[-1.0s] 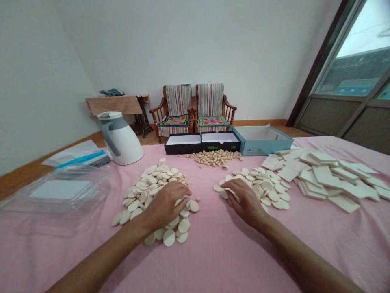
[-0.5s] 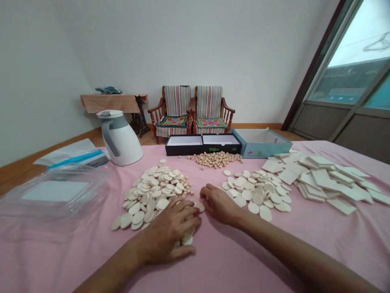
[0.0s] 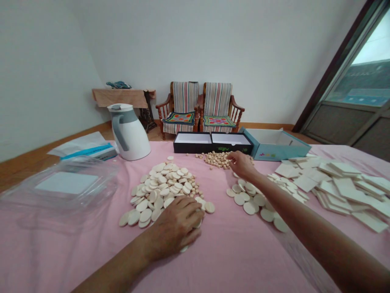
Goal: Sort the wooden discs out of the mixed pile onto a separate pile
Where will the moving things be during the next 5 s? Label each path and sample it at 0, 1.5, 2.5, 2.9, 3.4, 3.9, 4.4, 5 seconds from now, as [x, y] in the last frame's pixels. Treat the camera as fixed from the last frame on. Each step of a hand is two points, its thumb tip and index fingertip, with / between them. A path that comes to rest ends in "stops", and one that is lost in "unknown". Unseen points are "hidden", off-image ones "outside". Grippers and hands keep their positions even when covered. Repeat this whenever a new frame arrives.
left hand: [202, 227]/[207, 219] [193, 214]/[200, 210] [186, 202]/[193, 200] [186, 201]/[193, 200] [185, 201]/[191, 199] stops
right hand: [232, 163]/[227, 161] [200, 176]/[197, 176] [207, 200]/[200, 197] [219, 181]/[214, 181] [204, 185]/[196, 184] [214, 178]/[209, 177] [197, 196]/[196, 192] [205, 182]/[201, 180]

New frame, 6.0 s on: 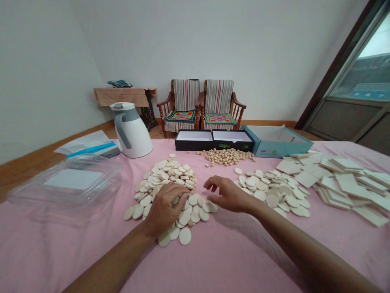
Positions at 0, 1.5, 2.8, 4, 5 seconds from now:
left hand: [186, 195]/[190, 193] [184, 192]/[188, 190] [184, 192]/[188, 190] [192, 206]/[200, 199] [186, 197]/[190, 186]
right hand: [211, 196]/[205, 189] [239, 186]/[237, 180] [227, 195]/[220, 185] [228, 190]/[221, 187] [208, 208]/[199, 204]

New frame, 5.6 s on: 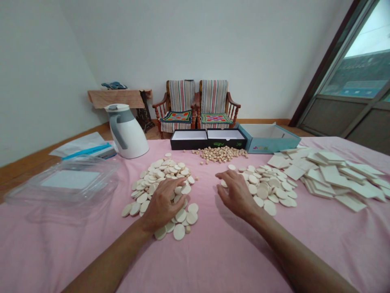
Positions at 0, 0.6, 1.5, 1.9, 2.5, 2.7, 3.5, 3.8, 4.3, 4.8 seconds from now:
round wooden disc: [191, 180] [191, 180] [191, 180] [191, 178] [219, 189] stops
left hand: [183, 194]/[186, 181] [191, 203]/[194, 184] [190, 184]/[195, 178] [191, 181]/[192, 181] [197, 179]/[200, 182] [197, 177]/[201, 180] [188, 174]/[191, 177] [190, 166]/[192, 167] [188, 171]/[191, 173] [188, 150]/[190, 148]
right hand: [221, 185]/[217, 177] [205, 202]/[200, 203] [236, 171]/[241, 180] [245, 165]/[249, 174] [238, 169]/[241, 179] [237, 169]/[241, 179] [236, 171]/[240, 181] [236, 171]/[241, 180] [230, 176]/[234, 184] [231, 176]/[234, 184]

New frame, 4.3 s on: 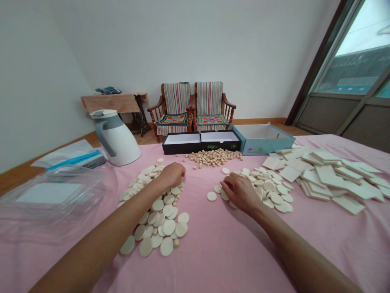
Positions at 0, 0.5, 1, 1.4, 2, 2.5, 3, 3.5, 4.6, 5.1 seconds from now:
round wooden disc: [160, 160] [160, 160] [160, 160] [168, 163] [180, 172] hidden hidden hidden hidden hidden
left hand: [180, 178]/[183, 179] [180, 155]/[182, 153] [164, 159]/[164, 158] [173, 160]/[168, 166] [181, 177]/[182, 176] [189, 190]/[192, 189] [184, 185]/[188, 187] [177, 201]/[181, 199] [170, 200]/[173, 200] [170, 200]/[173, 201]
right hand: [222, 182]/[227, 191] [223, 182]/[227, 190] [223, 182]/[227, 191] [223, 182]/[228, 191] [223, 183]/[227, 191] [222, 184]/[227, 192] [225, 181]/[227, 189] [202, 200]/[195, 195] [219, 158]/[215, 157] [207, 193]/[203, 195]

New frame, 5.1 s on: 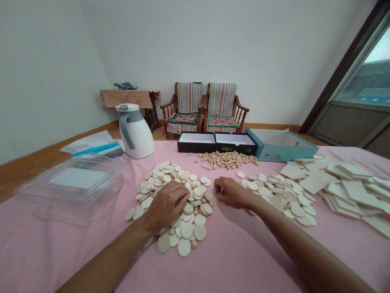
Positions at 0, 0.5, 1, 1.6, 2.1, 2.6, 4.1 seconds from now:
right hand: [223, 194]/[219, 196] [210, 190]/[199, 181] [214, 186]/[212, 188] [262, 177]/[257, 176] [215, 202]/[206, 200] [251, 177]/[249, 180] [219, 203]/[211, 201]

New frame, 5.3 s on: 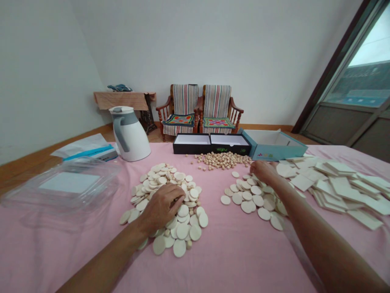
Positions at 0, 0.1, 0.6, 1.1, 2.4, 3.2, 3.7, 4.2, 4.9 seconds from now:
right hand: [255, 169]/[252, 173] [255, 169]/[252, 173] [239, 173]/[231, 171] [231, 177]/[223, 178] [197, 200]/[189, 201] [201, 198]/[195, 191] [202, 196]/[197, 193] [219, 182]/[215, 184] [223, 165]/[216, 163]

